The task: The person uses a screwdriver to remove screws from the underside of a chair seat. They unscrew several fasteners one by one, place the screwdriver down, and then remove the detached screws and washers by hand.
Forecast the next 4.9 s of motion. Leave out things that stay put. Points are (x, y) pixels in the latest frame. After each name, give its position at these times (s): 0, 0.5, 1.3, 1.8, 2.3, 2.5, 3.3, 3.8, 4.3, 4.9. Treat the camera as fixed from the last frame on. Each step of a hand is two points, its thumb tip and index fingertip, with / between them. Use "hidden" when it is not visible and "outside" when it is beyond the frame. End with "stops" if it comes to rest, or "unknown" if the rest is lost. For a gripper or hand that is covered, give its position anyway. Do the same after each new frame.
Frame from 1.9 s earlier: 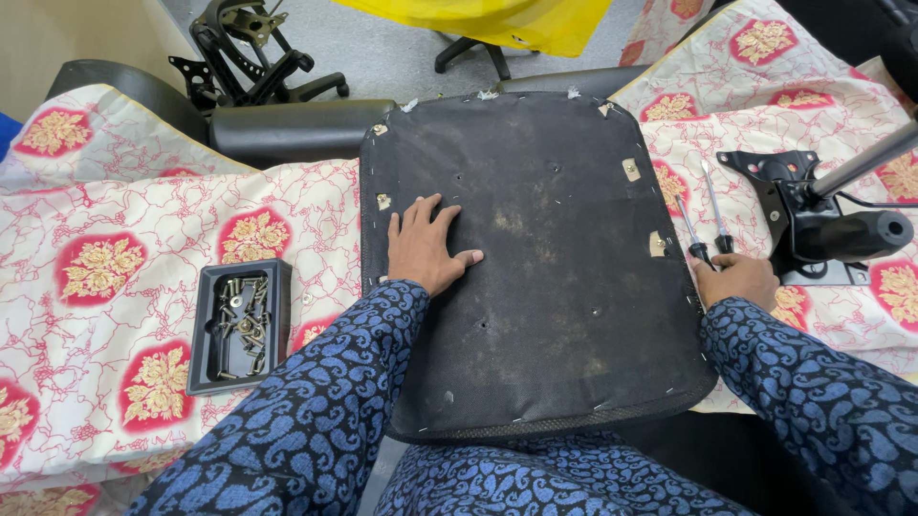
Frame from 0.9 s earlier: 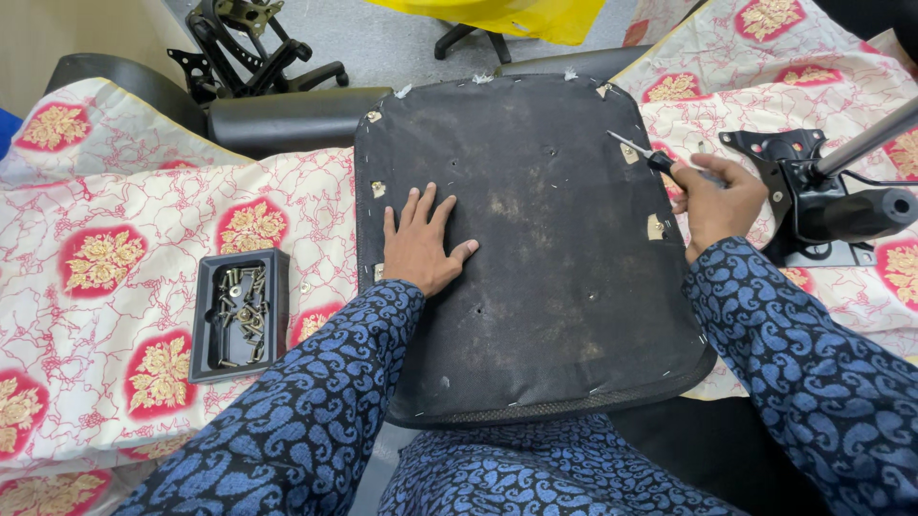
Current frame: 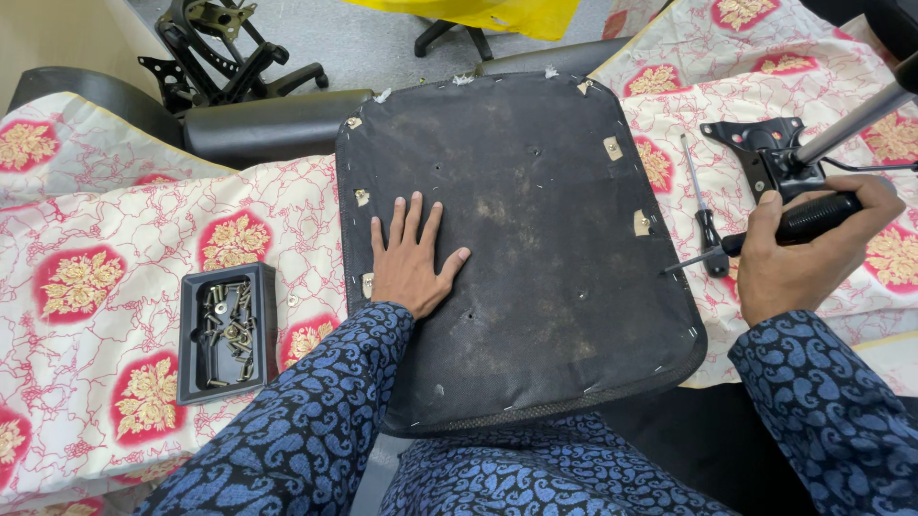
black-handled screwdriver: (749, 241) (732, 202) (711, 189) (705, 193) (703, 192) (701, 190) (706, 192) (702, 185) (709, 182) (693, 177)
left hand: (466, 252)/(435, 203) (464, 252)/(434, 204) (462, 252)/(432, 204) (462, 252)/(433, 203) (466, 248)/(431, 202) (492, 259)/(459, 207) (605, 316)/(630, 225) (603, 316)/(632, 228) (605, 315)/(621, 217) (503, 264)/(471, 203)
right hand: (774, 212)/(828, 197) (738, 190)/(795, 178) (725, 156)/(758, 148) (722, 160)/(756, 154) (712, 165)/(748, 153) (708, 157)/(746, 148) (714, 161)/(750, 137) (726, 152)/(760, 120) (739, 146)/(765, 116) (724, 135)/(745, 107)

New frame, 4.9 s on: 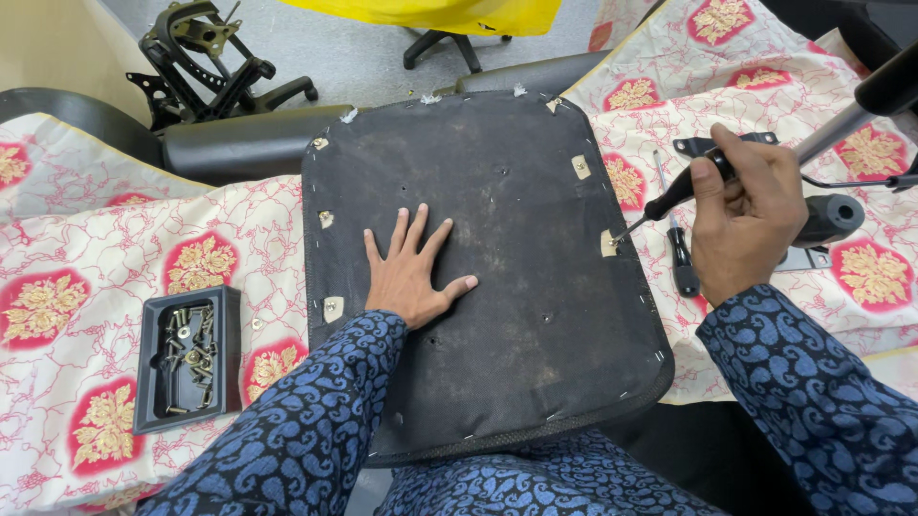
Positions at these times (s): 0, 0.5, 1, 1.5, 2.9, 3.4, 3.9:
right hand: (695, 161)/(715, 133) (683, 150)/(693, 138) (678, 153)/(690, 142) (688, 150)/(705, 138) (697, 148)/(706, 134) (698, 150)/(713, 130) (703, 146)/(715, 125)

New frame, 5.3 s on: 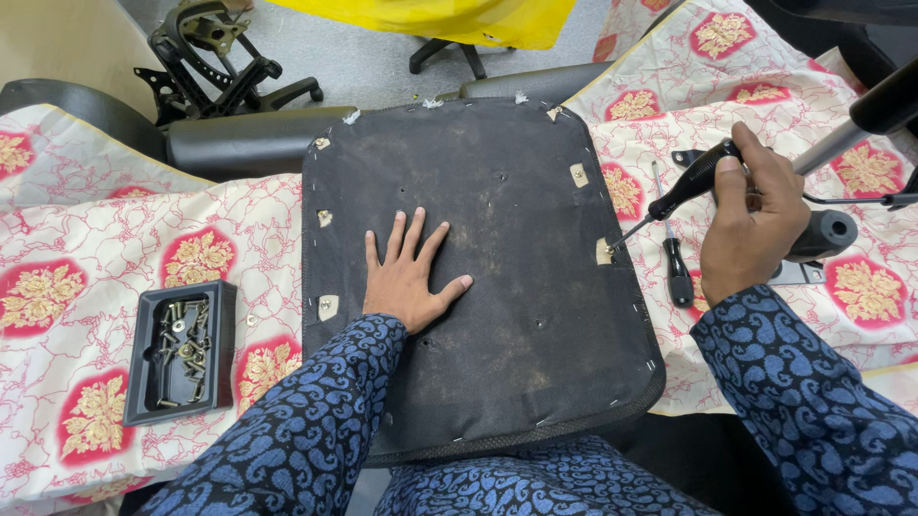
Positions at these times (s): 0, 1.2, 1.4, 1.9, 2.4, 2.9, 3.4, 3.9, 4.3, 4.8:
right hand: (725, 167)/(734, 134) (715, 160)/(714, 135) (706, 151)/(710, 138) (710, 150)/(717, 143) (699, 152)/(709, 141) (702, 156)/(712, 145) (700, 152)/(709, 141) stops

